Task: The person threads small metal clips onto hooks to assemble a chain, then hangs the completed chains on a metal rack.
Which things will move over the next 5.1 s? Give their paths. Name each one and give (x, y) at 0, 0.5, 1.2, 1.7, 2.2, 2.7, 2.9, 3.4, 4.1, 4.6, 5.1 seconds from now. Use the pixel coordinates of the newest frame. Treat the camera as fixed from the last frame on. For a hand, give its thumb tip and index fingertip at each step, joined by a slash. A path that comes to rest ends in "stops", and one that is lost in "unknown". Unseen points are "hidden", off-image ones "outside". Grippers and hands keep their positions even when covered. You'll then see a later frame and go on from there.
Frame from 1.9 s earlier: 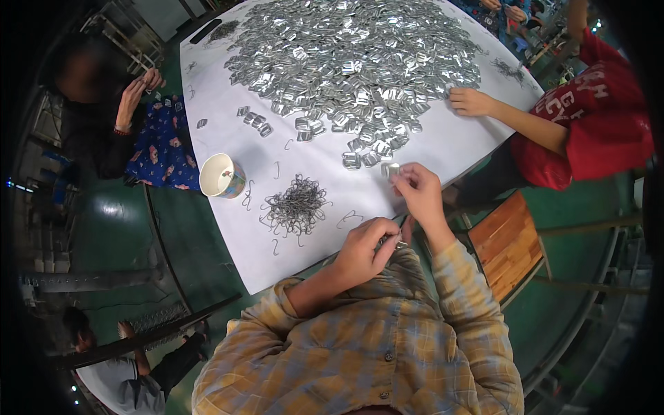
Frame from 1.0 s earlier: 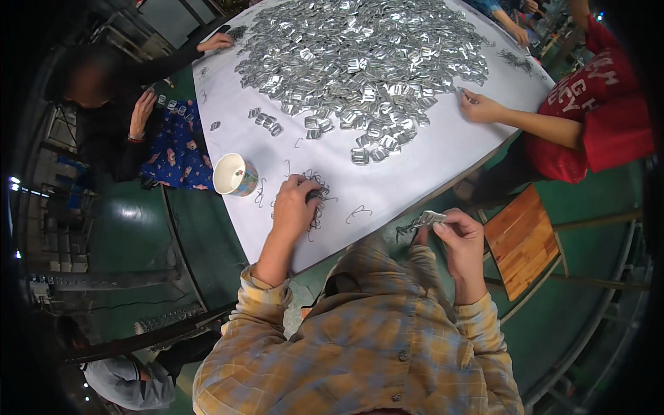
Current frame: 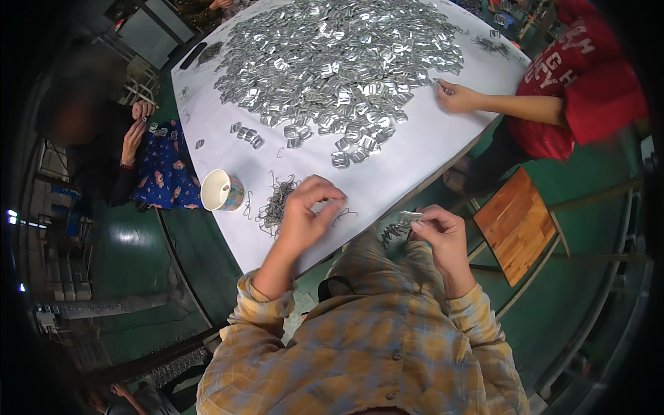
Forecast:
silver metal clip: (411, 216) (407, 221) (405, 237) (399, 233) hidden hidden hidden hidden hidden hidden hidden
silver metal clip: (358, 157) (358, 157) (358, 157) (391, 158) (408, 223) (408, 226) (409, 225) (417, 220) (399, 223) (394, 223) (406, 229)
thin wire S-hook: (334, 201) (395, 221) (397, 235) (391, 230) hidden hidden hidden hidden hidden hidden hidden
thin wire S-hook: hidden hidden hidden hidden hidden hidden hidden hidden (337, 192) (365, 205) (398, 223)
left hand: (336, 203)/(338, 197) (394, 228)/(397, 222) (392, 235)/(395, 232) (387, 230)/(389, 226) (398, 229)/(396, 222) (398, 236)/(399, 229) (371, 228)/(372, 223) (300, 209)/(300, 209) (333, 190)/(331, 187) (360, 205)/(358, 200) (392, 224)/(395, 219)
right hand: (413, 226)/(418, 220) (406, 231)/(410, 227) (381, 164)/(378, 147) (391, 163)/(396, 158) (411, 235)/(406, 216) (415, 229)/(415, 220) (415, 230)/(415, 223) (423, 225)/(424, 217) (399, 232)/(402, 221) (396, 231)/(398, 221) (403, 235)/(407, 227)

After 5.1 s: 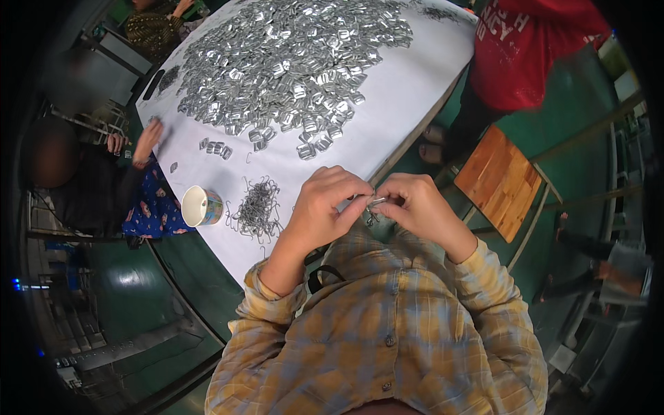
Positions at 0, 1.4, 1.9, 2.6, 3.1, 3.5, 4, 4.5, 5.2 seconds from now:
long chain of metal clips and hooks: (372, 213) (361, 223) (375, 209) (371, 220) (369, 207) (385, 208) (384, 215) (426, 200) (599, 273)
silver metal clip: (378, 201) (361, 221) hidden hidden hidden hidden hidden hidden hidden
silver metal clip: (322, 144) (337, 149) (371, 191) (386, 197) (387, 197) (389, 202) (389, 209) (440, 187) (641, 268)
thin wire S-hook: (369, 197) (355, 218) hidden hidden hidden hidden hidden hidden hidden
thin wire S-hook: hidden hidden hidden hidden (310, 194) (377, 200) (380, 205) hidden hidden
left hand: (364, 200)/(365, 194) (353, 219)/(350, 216) (367, 210)/(363, 207) (285, 210)/(283, 211) (304, 199)/(304, 198) (375, 206)/(376, 202) (376, 206)/(374, 201) (391, 199)/(395, 188) (432, 212)/(436, 209)
right hand: (378, 209)/(381, 200) (340, 147)/(339, 145) (374, 200)/(373, 194) (390, 201)/(393, 196) (389, 203)/(390, 197) (386, 210)/(386, 201) (386, 217)/(388, 208) (430, 195)/(434, 185) (632, 253)/(632, 249)

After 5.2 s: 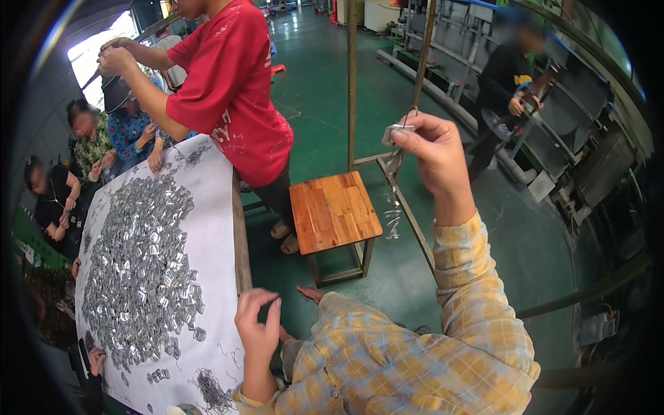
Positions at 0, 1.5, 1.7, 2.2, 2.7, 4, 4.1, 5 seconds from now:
long chain of metal clips and hooks: (393, 187) (374, 242) (378, 244) (372, 243) (376, 242) (381, 242) (381, 239) (442, 213)
silver metal clip: (398, 133) (380, 201) (385, 202) (381, 206) (379, 204) (383, 202) (387, 201) (488, 141)
left hand: (272, 302)/(271, 298) (376, 178)/(381, 181) (372, 185)/(378, 180) (369, 193)/(378, 180) (367, 191)/(367, 187) (390, 190)/(386, 186) (393, 185)/(389, 183) (387, 193)/(393, 166)
right hand: (396, 134)/(395, 132) (384, 205)/(376, 196) (389, 205)/(380, 197) (386, 210)/(377, 203) (382, 209)/(375, 203) (386, 206)/(378, 198) (392, 202)/(383, 193) (500, 139)/(487, 137)

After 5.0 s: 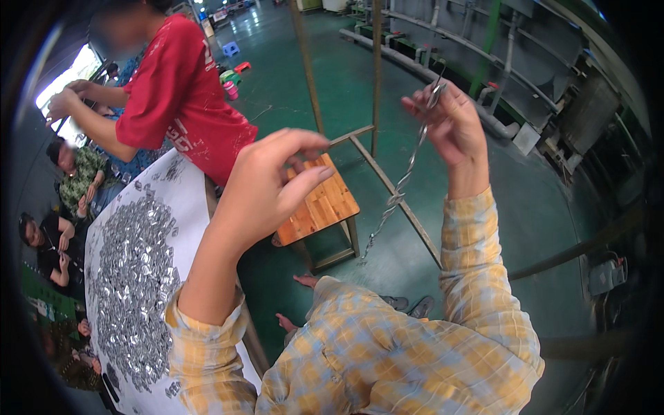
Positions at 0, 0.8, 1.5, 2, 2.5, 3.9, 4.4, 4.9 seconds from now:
long chain of metal clips and hooks: (405, 182) (552, 135) (582, 169) (580, 134) (606, 152) (596, 162) (589, 154) hidden
short chain of metal clips and hooks: hidden hidden hidden hidden hidden (534, 230) (522, 231) (391, 234)
silver metal clip: (434, 96) (599, 68) hidden hidden hidden hidden hidden hidden
left hand: (321, 173)/(322, 144) (303, 231)/(303, 216) (318, 235)/(315, 222) (306, 248)/(305, 236) (271, 287)/(271, 279) (267, 286)/(268, 280) (266, 287)/(267, 281) (313, 287)/(313, 279)

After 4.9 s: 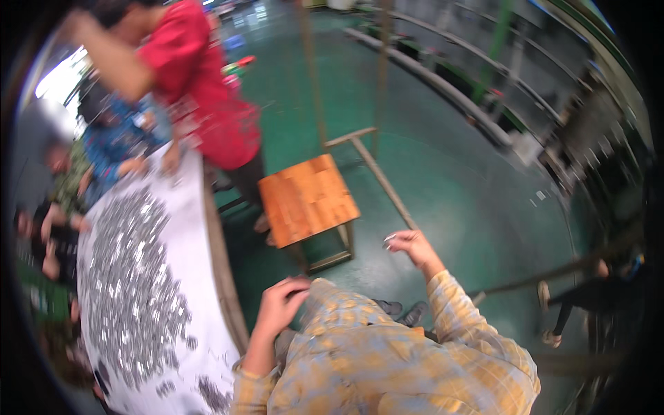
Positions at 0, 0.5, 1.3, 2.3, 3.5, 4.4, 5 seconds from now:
short chain of metal clips and hooks: (389, 243) (245, 322) (226, 349) (224, 365) (201, 336) (205, 332) (205, 338)
silver metal clip: hidden hidden (174, 332) (174, 338) (174, 356) stops
thin wire S-hook: hidden hidden hidden hidden hidden (210, 363) (197, 343)
left hand: (308, 295)/(308, 287) (235, 325)/(232, 321) (215, 353)/(212, 349) (221, 365)/(219, 364) (208, 383)/(204, 381) (210, 365)/(209, 364) (195, 344)/(195, 345)
right hand: (390, 243)/(386, 240) (247, 323)/(245, 325) (231, 348)/(232, 356) (189, 329)/(189, 327) (203, 334)/(198, 329) (203, 328)/(199, 323) (205, 335)/(202, 331)

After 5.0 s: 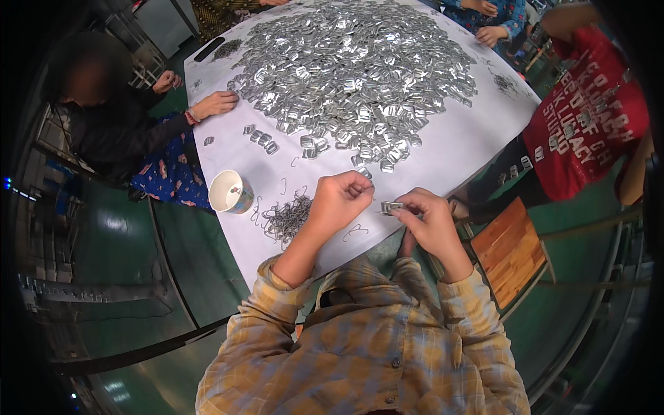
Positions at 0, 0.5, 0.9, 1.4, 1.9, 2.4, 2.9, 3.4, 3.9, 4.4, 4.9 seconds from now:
short chain of metal clips and hooks: (390, 210) (374, 212) (352, 208) (369, 210) (374, 207) (397, 195) (398, 199) (388, 201) (380, 205) (373, 214) (369, 216)
silver metal clip: (392, 206) (377, 208) (353, 204) (367, 207) (369, 207) (390, 197) (392, 201) hidden hidden hidden hidden
silver metal clip: (364, 174) (364, 174) (363, 175) (379, 187) (385, 192) (410, 185) (409, 188) (394, 193) (383, 200) (376, 208) (373, 209)
thin wire S-hook: (372, 194) (369, 203) (346, 201) (368, 197) hidden hidden hidden hidden hidden hidden hidden
thin wire S-hook: hidden hidden hidden hidden hidden hidden hidden (326, 200) (346, 194) (369, 197) (367, 203)
left hand: (370, 192)/(369, 191) (366, 200)/(367, 197) (346, 201)/(344, 198) (363, 202)/(364, 196) (359, 206)/(358, 194) (289, 210)/(292, 199) (305, 219)/(305, 219) (324, 206)/(319, 203) (344, 193)/(345, 182) (369, 194)/(365, 188) (363, 201)/(361, 198)
right hand: (396, 211)/(398, 205) (384, 216)/(385, 206) (363, 184)/(370, 174) (381, 198)/(382, 192) (391, 202)/(394, 195) (417, 197)/(417, 194) (417, 198)/(416, 194) (401, 201)/(404, 195) (391, 208)/(393, 202) (382, 218)/(386, 209) (378, 217)/(382, 211)

